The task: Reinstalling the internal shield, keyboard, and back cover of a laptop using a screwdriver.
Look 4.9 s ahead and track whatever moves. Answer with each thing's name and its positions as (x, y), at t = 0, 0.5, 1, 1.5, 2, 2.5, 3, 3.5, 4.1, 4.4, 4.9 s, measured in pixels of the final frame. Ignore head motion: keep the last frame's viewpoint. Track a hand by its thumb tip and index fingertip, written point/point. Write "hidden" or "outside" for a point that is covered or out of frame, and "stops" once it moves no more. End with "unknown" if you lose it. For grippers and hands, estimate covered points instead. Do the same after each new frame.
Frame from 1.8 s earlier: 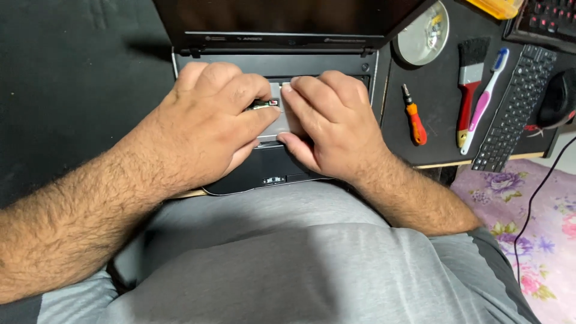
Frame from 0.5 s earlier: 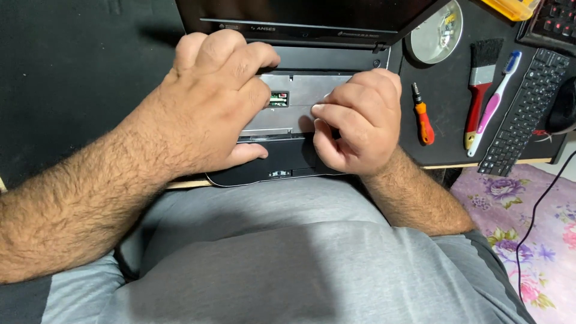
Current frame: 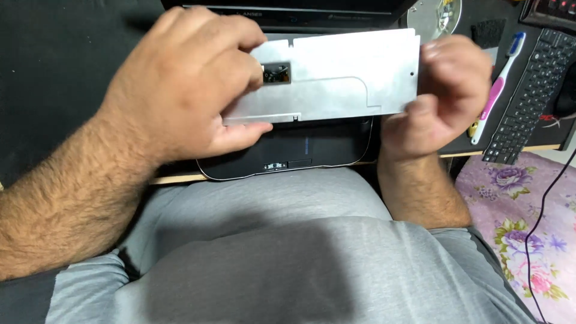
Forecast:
silver metal shield plate: (301, 78) (298, 41) (291, 40) (291, 47) (286, 56) (243, 148) (257, 149) stops
red and orange screwdriver: (417, 104) (417, 104) (417, 104) (417, 104) (417, 104) (440, 93) (460, 83) (337, 103) (316, 101) stops
left hand: (268, 126)/(246, 83) (205, 105)/(176, 46) (211, 99)/(180, 45) (220, 109)/(192, 56) (224, 115)/(200, 65) (209, 188)/(217, 137) (231, 160)/(249, 117) (247, 155)/(254, 103) (247, 152)/(254, 101) (244, 157)/(260, 99) (242, 158)/(264, 94)
right hand: (423, 101)/(434, 69) (303, 110)/(310, 82) (283, 110)/(291, 73) (282, 114)/(289, 91) (276, 110)/(275, 93) (386, 93)/(391, 75) (460, 110)/(447, 98) (317, 100)/(321, 94) (299, 100)/(302, 98) stops

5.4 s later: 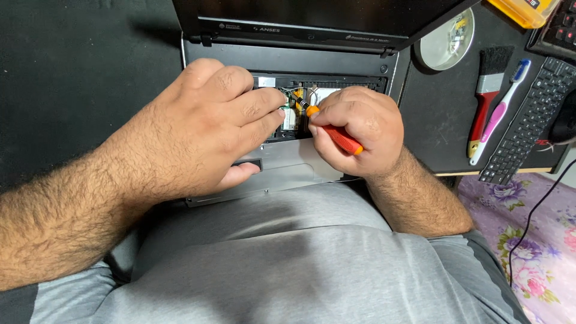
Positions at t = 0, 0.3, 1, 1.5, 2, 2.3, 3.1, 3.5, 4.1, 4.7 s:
red and orange screwdriver: (328, 127) (327, 127) (324, 130) (312, 124) (334, 95) (335, 70) (361, 112) (349, 119) (315, 111) (321, 114)
left hand: (249, 173)/(274, 114) (249, 174)/(274, 114) (247, 177)/(268, 125) (250, 176)/(267, 128) (250, 168)/(264, 125) (253, 169)/(269, 118) (275, 170)/(276, 114) (277, 163)/(280, 110) (270, 174)/(272, 124) (269, 160)/(283, 105)
right hand: (311, 123)/(314, 123) (311, 122)/(314, 120) (312, 124)/(310, 122) (306, 129)/(305, 124) (310, 90)/(319, 94) (306, 76)/(318, 80) (339, 104)/(350, 105) (326, 112)/(336, 113) (306, 126)/(303, 117) (306, 142)/(307, 114)

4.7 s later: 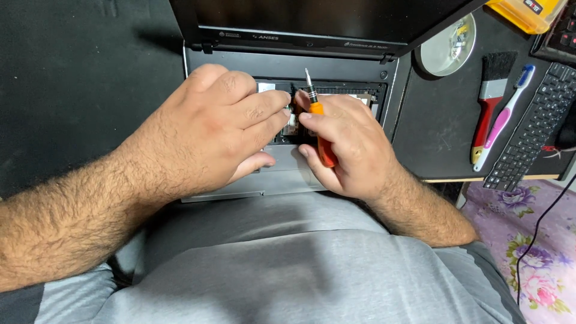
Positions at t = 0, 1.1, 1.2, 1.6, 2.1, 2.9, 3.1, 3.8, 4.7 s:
silver metal shield plate: (268, 171) (268, 171) (268, 171) (268, 171) (268, 171) (268, 171) (268, 171) (269, 172) (303, 120)
red and orange screwdriver: (319, 119) (333, 132) (331, 131) (327, 127) (328, 124) (336, 101) (334, 105) (451, 128) (445, 139)
left hand: (268, 164)/(282, 110) (278, 167)/(283, 97) (277, 166)/(283, 99) (272, 167)/(281, 96) (271, 171)/(281, 95) (275, 163)/(281, 101) (273, 166)/(283, 100) (238, 205)/(258, 168) (279, 162)/(289, 118)
right hand: (304, 146)/(305, 118) (316, 133)/(314, 124) (316, 133)/(313, 122) (316, 132)/(312, 122) (317, 131)/(312, 121) (319, 103)/(323, 90) (317, 107)/(321, 94) (438, 134)/(443, 121) (363, 147)/(374, 129)

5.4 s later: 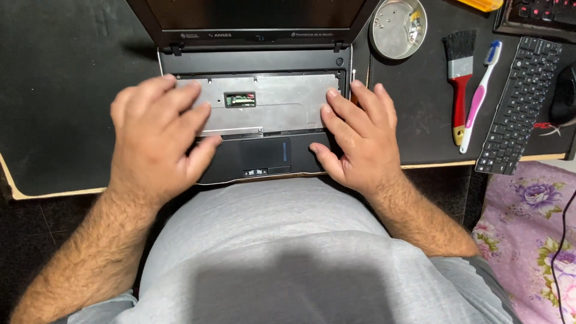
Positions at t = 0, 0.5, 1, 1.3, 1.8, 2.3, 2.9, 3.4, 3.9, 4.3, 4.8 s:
gray laptop: (256, 62) (256, 62) (256, 62) (256, 62) (256, 62) (256, 62) (256, 62) (256, 62) (256, 62) (261, 67) (198, 144)
left hand: (221, 135)/(204, 108) (259, 172)/(241, 110) (259, 181)/(251, 106) (256, 184)/(255, 107) (262, 180)/(251, 108) (228, 187)/(196, 135) (208, 165)/(164, 126) (202, 162)/(184, 145) (129, 117)/(89, 63) (144, 5)/outside (74, 166)/(72, 167)
right hand: (311, 146)/(323, 109) (266, 164)/(275, 100) (279, 155)/(303, 90) (278, 147)/(303, 92) (317, 138)/(330, 119) (346, 132)/(363, 107) (330, 136)/(338, 126) (333, 135)/(340, 133) (459, 153)/(472, 149) (348, 232)/(344, 204) (314, 266)/(303, 187)

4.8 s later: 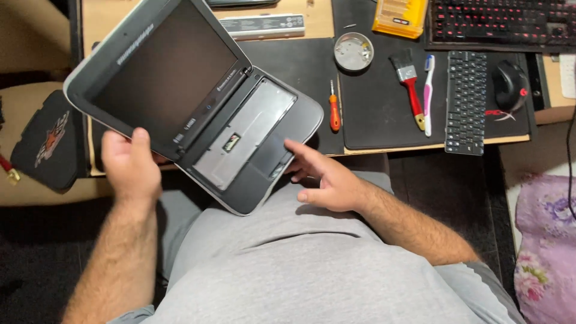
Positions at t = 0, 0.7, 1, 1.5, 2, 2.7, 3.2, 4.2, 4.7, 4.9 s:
gray laptop: (216, 117) (237, 118) (246, 139) (243, 151) stops
black laptop keyboard: (466, 103) (466, 103) (466, 103) (466, 103) (468, 102) (495, 78) (260, 33) (275, 84) (231, 66) (231, 67)
left hand: (138, 131)/(136, 133) (239, 225)/(240, 182) (269, 249)/(277, 211) (243, 228)/(244, 192) unknown
right hand: (298, 196)/(288, 144) (306, 104)/(309, 62) (275, 92)/(268, 55) (318, 101)/(321, 69) (444, 139)/(496, 107) (445, 136)/(510, 79) (244, 114)/(260, 34) (271, 93)/(270, 80) (267, 121)/(270, 119) (267, 122)/(270, 116)

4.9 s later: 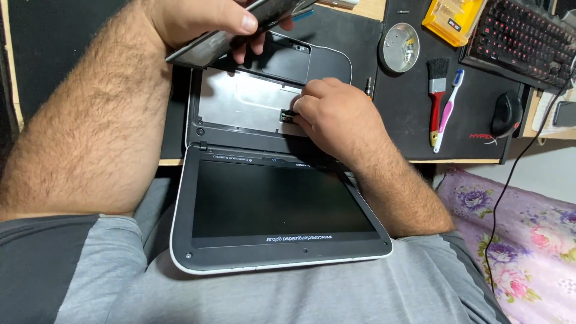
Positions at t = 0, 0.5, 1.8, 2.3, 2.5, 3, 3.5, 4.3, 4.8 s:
black laptop keyboard: (252, 22) (261, 24) (298, 66) (294, 82) (291, 70) (295, 78) (296, 78) (300, 75) (301, 74)
left hand: (254, 29)/(286, 25) (256, 34)/(287, 34) (269, 83)/(302, 71) (268, 94)/(297, 94) (263, 81)/(281, 83) (267, 79)/(262, 82) (270, 75)/(262, 77) (274, 71)/(271, 69) unknown
right hand: (298, 117)/(303, 110) (293, 114)/(304, 117) (303, 110)/(301, 95) (305, 112)/(296, 103) (300, 109)/(297, 99) (301, 113)/(298, 107) (303, 114)/(298, 108) (308, 107)/(300, 110) (304, 105)/(295, 110)

